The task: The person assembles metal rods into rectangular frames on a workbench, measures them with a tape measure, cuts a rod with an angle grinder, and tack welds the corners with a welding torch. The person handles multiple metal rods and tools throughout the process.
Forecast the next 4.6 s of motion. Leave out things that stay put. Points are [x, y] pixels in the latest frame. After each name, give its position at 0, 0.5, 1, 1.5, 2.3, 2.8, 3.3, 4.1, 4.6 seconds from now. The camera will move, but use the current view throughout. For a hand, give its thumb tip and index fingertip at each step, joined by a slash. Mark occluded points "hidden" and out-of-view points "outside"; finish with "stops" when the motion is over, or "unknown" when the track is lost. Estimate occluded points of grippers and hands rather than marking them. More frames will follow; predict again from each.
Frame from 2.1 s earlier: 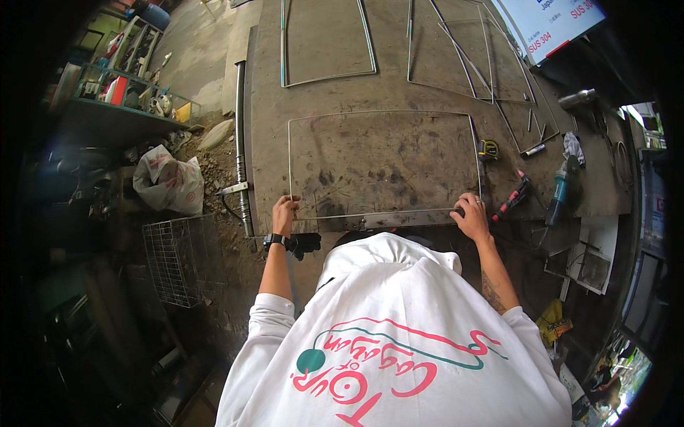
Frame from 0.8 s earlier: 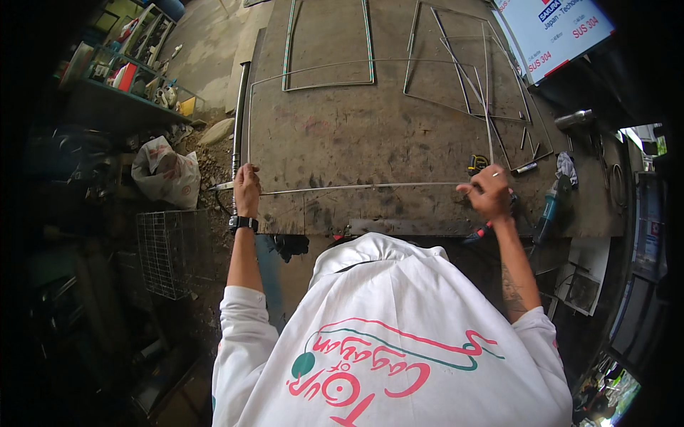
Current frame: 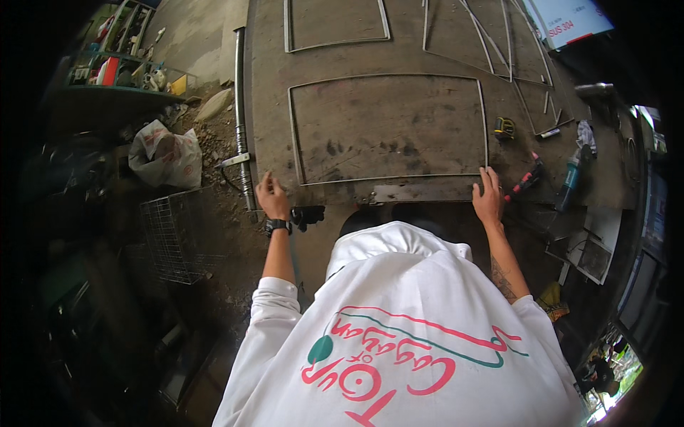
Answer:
rectangular metal rod frame: [390, 127] [390, 127] [378, 128] [380, 118] [314, 69] [380, 127] [385, 136] [393, 134] [403, 119]
left hand: [275, 178]/[270, 171] [298, 170]/[292, 169] [272, 155]/[284, 173] [238, 176]/[259, 200] [133, 248]/[168, 221] [270, 158]/[278, 177] [292, 182]/[286, 169] [291, 194]/[287, 188] [265, 168]/[264, 161]
right hand: [474, 184]/[480, 167] [485, 148]/[490, 136] [466, 61]/[472, 69] [501, 65]/[491, 82] [492, 54]/[498, 70] [477, 71]/[473, 78] [510, 143]/[512, 144] [483, 175]/[486, 175] [513, 149]/[513, 145]

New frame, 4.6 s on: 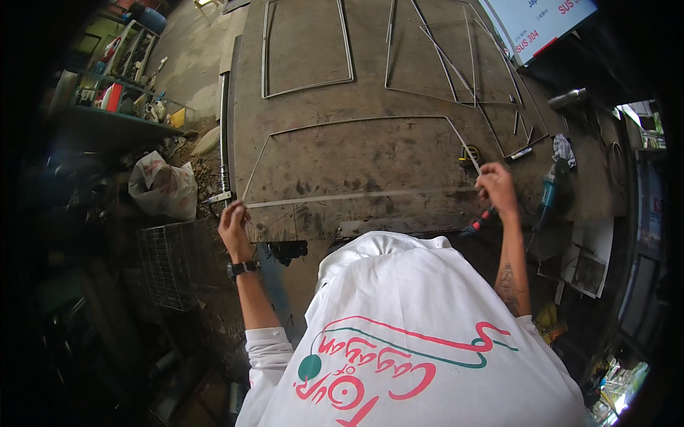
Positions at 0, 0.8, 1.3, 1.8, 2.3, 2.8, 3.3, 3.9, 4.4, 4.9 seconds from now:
rectangular metal rod frame: [363, 157] [353, 123] [359, 158] [350, 163] [339, 139] [347, 152] [344, 149] [364, 164] stops
left hand: [240, 205]/[240, 199] [212, 155]/[215, 149] [193, 144]/[207, 165] [179, 159]/[193, 181] [162, 181]/[178, 181] [180, 221]/[200, 217] [189, 208]/[205, 205] [276, 206]/[270, 194] [279, 224]/[277, 215] [310, 212]/[308, 206]
right hand: [478, 175]/[478, 172] [498, 110]/[493, 109] [493, 86]/[487, 105] [467, 97]/[466, 112] [506, 86]/[487, 89] [531, 127]/[503, 113] [518, 126]/[496, 111] [454, 193]/[457, 179] [456, 202]/[458, 194] [457, 163]/[469, 137]

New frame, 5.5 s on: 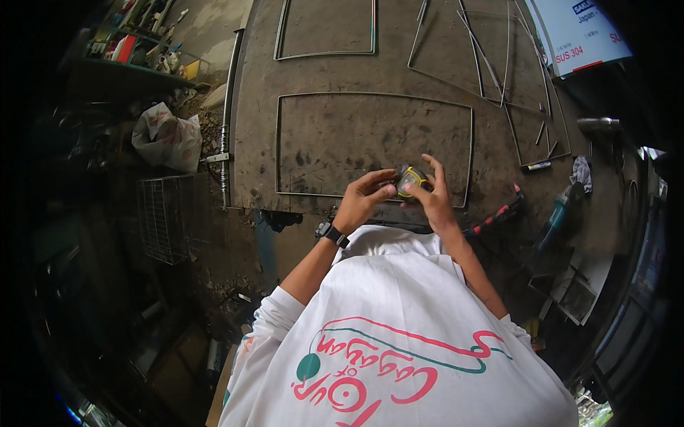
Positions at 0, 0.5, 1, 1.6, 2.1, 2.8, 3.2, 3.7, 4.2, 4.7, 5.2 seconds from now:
yellow and black tape measure: [411, 180] [371, 200] [357, 205] [378, 186] [311, 182] [289, 189] [289, 187] [334, 182] [426, 192] [433, 198] [441, 199]
left hand: [393, 189]/[391, 174] [366, 193]/[368, 187] [355, 197]/[355, 201] [276, 191]/[278, 192] [290, 191]/[278, 191] [282, 190]/[278, 184] [278, 179]/[288, 168] [304, 181]/[302, 170] [278, 184]/[278, 179] [289, 194]/[273, 191] [288, 192]/[275, 186]
right hand: [409, 184]/[418, 169] [368, 210]/[378, 184] [361, 218]/[369, 202] [383, 196]/[393, 178] [312, 189]/[334, 172] [291, 195]/[313, 179] [292, 196]/[311, 178] [332, 194]/[349, 181] [426, 207]/[435, 192] [431, 207]/[440, 193] [432, 206]/[442, 193]

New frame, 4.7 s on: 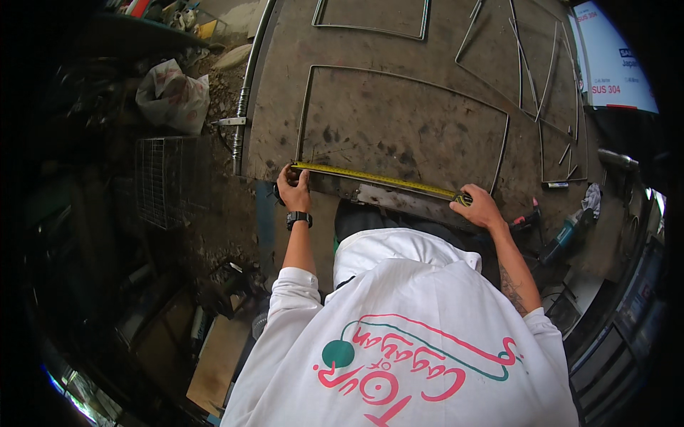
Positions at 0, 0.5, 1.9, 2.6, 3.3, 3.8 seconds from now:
yellow and black tape measure: [463, 199] [464, 198] [505, 213] [531, 137] [523, 136] [520, 153]
left hand: [306, 169]/[289, 164] [304, 167]/[291, 158] [290, 169]/[277, 160] [294, 174]/[281, 168] [289, 173]/[275, 169] [294, 173]/[282, 168]
right hand: [453, 205]/[463, 192] [454, 204]/[464, 192] [497, 218]/[503, 206] [522, 139]/[528, 128] [516, 139]/[523, 130] [519, 149]/[518, 147]

